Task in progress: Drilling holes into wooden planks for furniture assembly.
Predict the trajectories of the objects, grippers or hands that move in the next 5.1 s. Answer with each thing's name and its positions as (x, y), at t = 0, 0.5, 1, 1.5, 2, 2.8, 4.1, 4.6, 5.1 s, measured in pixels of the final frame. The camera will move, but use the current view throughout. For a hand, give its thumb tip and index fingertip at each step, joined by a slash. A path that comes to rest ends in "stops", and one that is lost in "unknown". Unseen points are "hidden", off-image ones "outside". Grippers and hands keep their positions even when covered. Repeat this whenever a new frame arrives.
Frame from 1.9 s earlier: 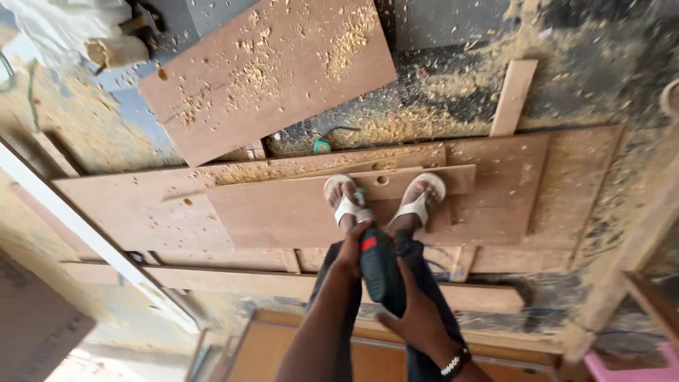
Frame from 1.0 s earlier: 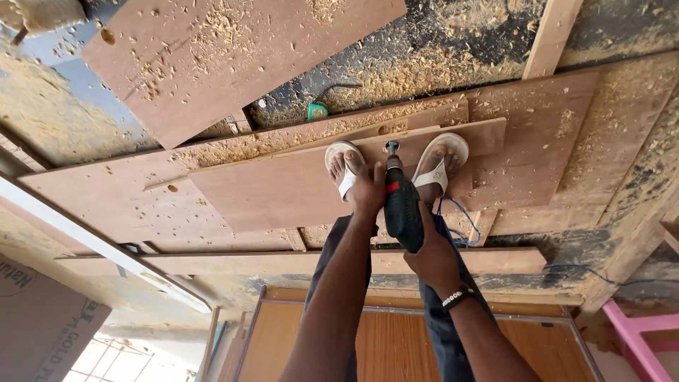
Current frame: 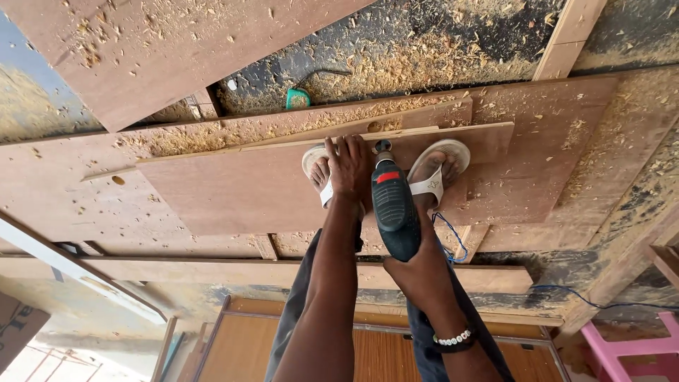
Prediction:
dark green electric drill: (394, 204) (396, 201) (414, 204) (483, 199) (506, 196) (491, 171) (387, 222) stops
left hand: (367, 157)/(355, 134) (365, 156)/(356, 132) (364, 151)/(357, 130) (362, 150)/(362, 126) (361, 150)/(360, 127) (362, 152)/(361, 136) (393, 184)/(397, 194) (396, 193)/(397, 204) (402, 194)/(396, 203)
right hand: (390, 259)/(420, 200) (392, 253)/(414, 198) (405, 258)/(430, 201) (461, 260)/(494, 209) (474, 255)/(504, 212) (463, 232)/(494, 190) (399, 275)/(404, 209) (379, 261)/(408, 194) (386, 262)/(412, 197)

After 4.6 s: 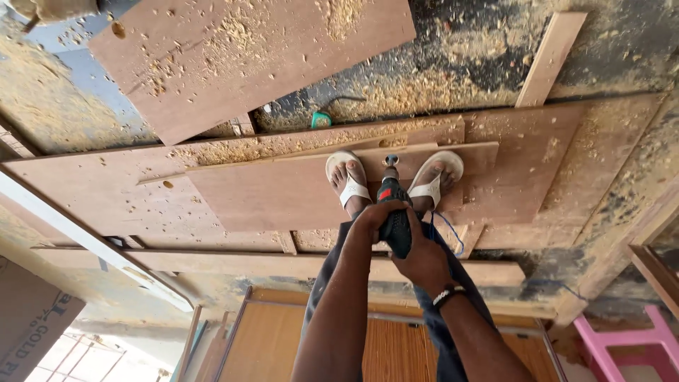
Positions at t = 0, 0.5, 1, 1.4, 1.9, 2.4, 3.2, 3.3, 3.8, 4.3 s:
left hand: (404, 202)/(405, 211) (409, 203)/(404, 210) (405, 200)/(406, 207) (406, 197)/(405, 205) (418, 199)/(410, 205) (409, 196)/(407, 202) (415, 197)/(406, 205) (414, 196)/(405, 206) (410, 199)/(409, 206) (415, 195)/(418, 201)
right hand: (392, 255)/(414, 203) (397, 256)/(417, 205) (398, 254)/(412, 201) (398, 253)/(414, 200) (402, 249)/(425, 201) (403, 248)/(417, 199) (399, 248)/(422, 201) (399, 249)/(422, 201) (402, 254)/(417, 204) (406, 251)/(421, 200)

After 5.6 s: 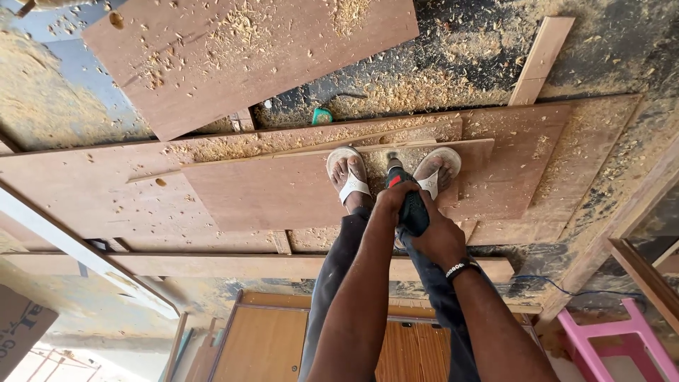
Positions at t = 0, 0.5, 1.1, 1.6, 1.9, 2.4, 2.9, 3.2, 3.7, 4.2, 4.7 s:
dark green electric drill: (410, 203) (403, 201) (415, 204) (403, 200) (410, 201) (402, 201) (407, 203) (410, 204) (407, 209) (449, 190) (463, 184)
left hand: (416, 185)/(416, 193) (409, 184)/(412, 191) (419, 186)/(415, 194) (409, 180)/(413, 187) (415, 181)/(415, 189) (407, 181)/(412, 188) (413, 181)/(418, 186) (415, 182)/(417, 189) (415, 188)/(416, 194) (386, 184)/(371, 169) (386, 182)/(384, 161)
right hand: (408, 237)/(424, 188) (405, 236)/(418, 186) (411, 236)/(427, 187) (413, 233)/(419, 184) (408, 238)/(424, 186) (409, 234)/(415, 185) (414, 239)/(421, 187) (413, 240)/(423, 188) (412, 249)/(420, 195) (429, 233)/(460, 195) (438, 224)/(463, 195)

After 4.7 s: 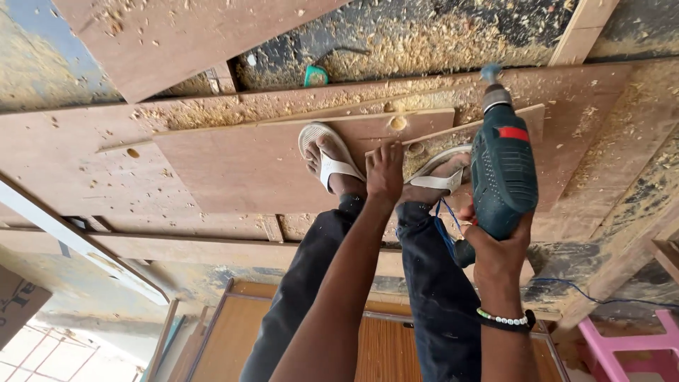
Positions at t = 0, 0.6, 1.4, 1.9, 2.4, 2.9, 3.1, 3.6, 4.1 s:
dark green electric drill: (502, 170) (498, 170) (387, 205) (402, 195) (410, 187) (406, 182) (409, 184) (409, 181) (415, 183)
left hand: (395, 165)/(395, 139) (414, 149)/(412, 150) (378, 146)/(394, 168) (394, 142)/(407, 158) (409, 139)/(415, 153) (413, 151)/(418, 164) (415, 153)/(418, 164) (416, 151)/(421, 162) (425, 151)/(426, 162)
right hand: (463, 222)/(499, 185) (462, 223)/(498, 184) (391, 259)/(414, 200) (398, 244)/(428, 191) (402, 226)/(433, 180) (400, 225)/(430, 174) (399, 228)/(433, 178) (403, 224)/(435, 176) (408, 225)/(442, 181)

